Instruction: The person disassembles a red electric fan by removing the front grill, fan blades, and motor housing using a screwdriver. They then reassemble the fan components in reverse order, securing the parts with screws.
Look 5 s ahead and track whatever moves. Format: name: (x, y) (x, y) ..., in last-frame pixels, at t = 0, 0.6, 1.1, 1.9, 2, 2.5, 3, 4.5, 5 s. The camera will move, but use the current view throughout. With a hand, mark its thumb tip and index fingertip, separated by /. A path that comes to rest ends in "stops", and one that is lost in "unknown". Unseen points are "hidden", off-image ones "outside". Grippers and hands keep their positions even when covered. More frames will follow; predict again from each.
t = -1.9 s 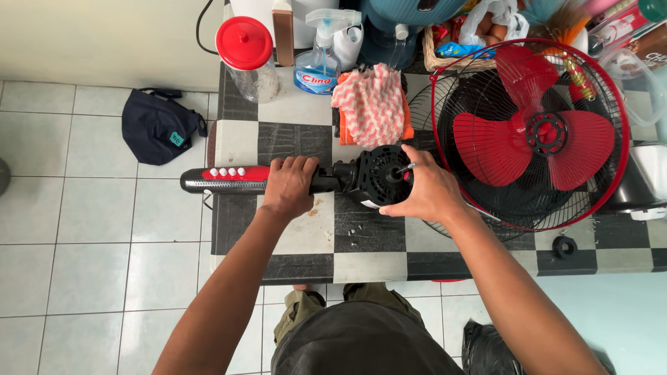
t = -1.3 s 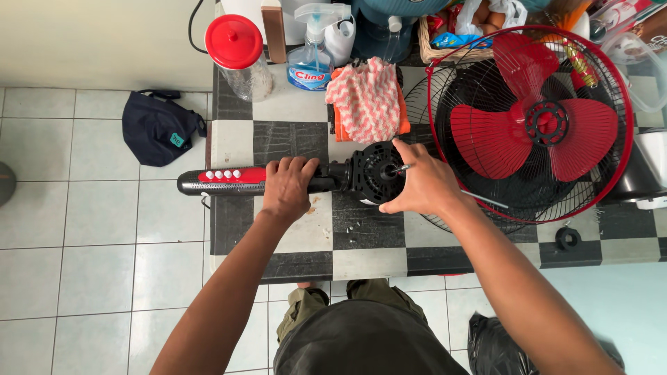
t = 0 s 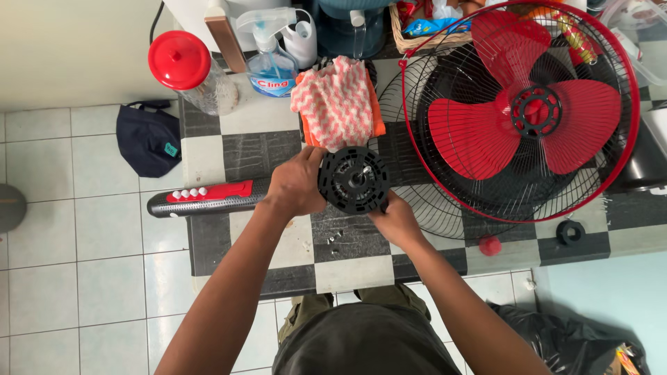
black fan motor housing with stand column: (352, 181) (353, 181) (340, 183) (325, 190) (326, 190) (326, 189) (325, 190) (326, 193) (327, 201)
screwdriver with black and red handle: hidden hidden hidden (365, 239) (369, 241) (364, 212) (360, 187) (368, 214) (372, 212)
left hand: (321, 193)/(322, 153) (325, 199)/(324, 165) (306, 170)/(308, 170) (291, 178)/(294, 182) (291, 178)/(294, 183) (291, 178)/(295, 183) (292, 181)/(290, 184) (294, 187)/(292, 190) (290, 189)/(293, 192)
right hand: (365, 207)/(370, 195) (359, 218)/(366, 191) (389, 197)/(376, 181) (345, 198)/(355, 175) (350, 197)/(357, 182) (368, 194)/(365, 201) (356, 197)/(362, 210) (359, 202)/(367, 221) (370, 218)/(384, 213)

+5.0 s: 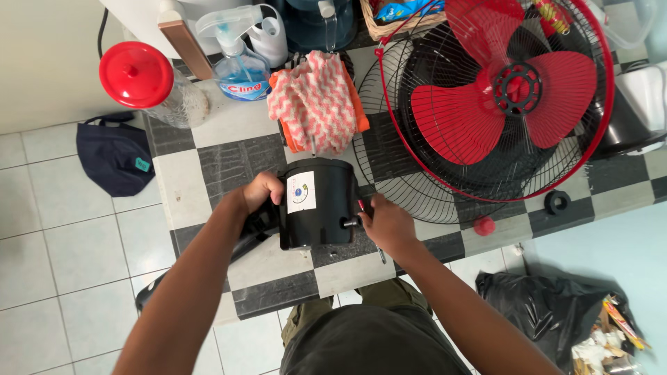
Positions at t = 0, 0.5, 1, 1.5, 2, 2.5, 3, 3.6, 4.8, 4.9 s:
black fan motor housing with stand column: (316, 203) (305, 215) (311, 220) (325, 158) (323, 162) (325, 161) (332, 150) (307, 150) (305, 144) (308, 144)
screwdriver with black and red handle: (365, 213) (378, 205) (626, 269) outside hidden hidden hidden hidden hidden hidden
left hand: (275, 198)/(278, 200) (247, 189)/(269, 189) (244, 180)/(285, 169) (246, 127)/(289, 106) (245, 138)/(290, 105) (247, 139)/(288, 109) (260, 146)/(288, 117) (234, 140)/(273, 104) (237, 142)/(266, 99) (237, 142)/(266, 98)
right hand: (362, 215)/(376, 208) (372, 207)/(379, 205) (635, 275)/(628, 261) outside unknown

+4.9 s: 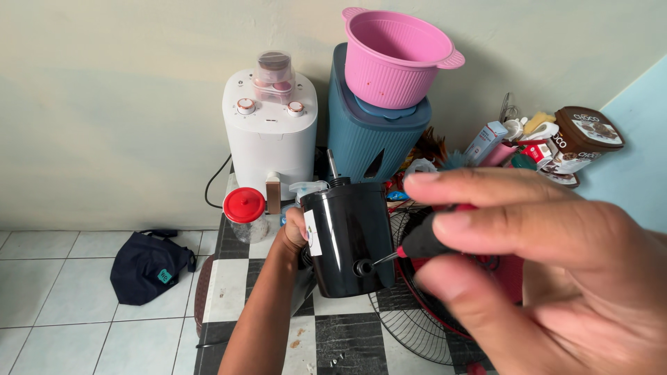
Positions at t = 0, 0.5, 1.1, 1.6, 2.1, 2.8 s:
black fan motor housing with stand column: (348, 239) (347, 234) (349, 231) (350, 229) stops
screwdriver with black and red handle: (420, 242) (425, 249) (413, 230) (430, 238) (430, 222) (446, 215)
right hand: (445, 261)/(473, 227) (399, 277)/(424, 179) (438, 247)/(450, 189) (461, 239)/(449, 207) (443, 232)/(450, 168) (472, 208)/(484, 186)

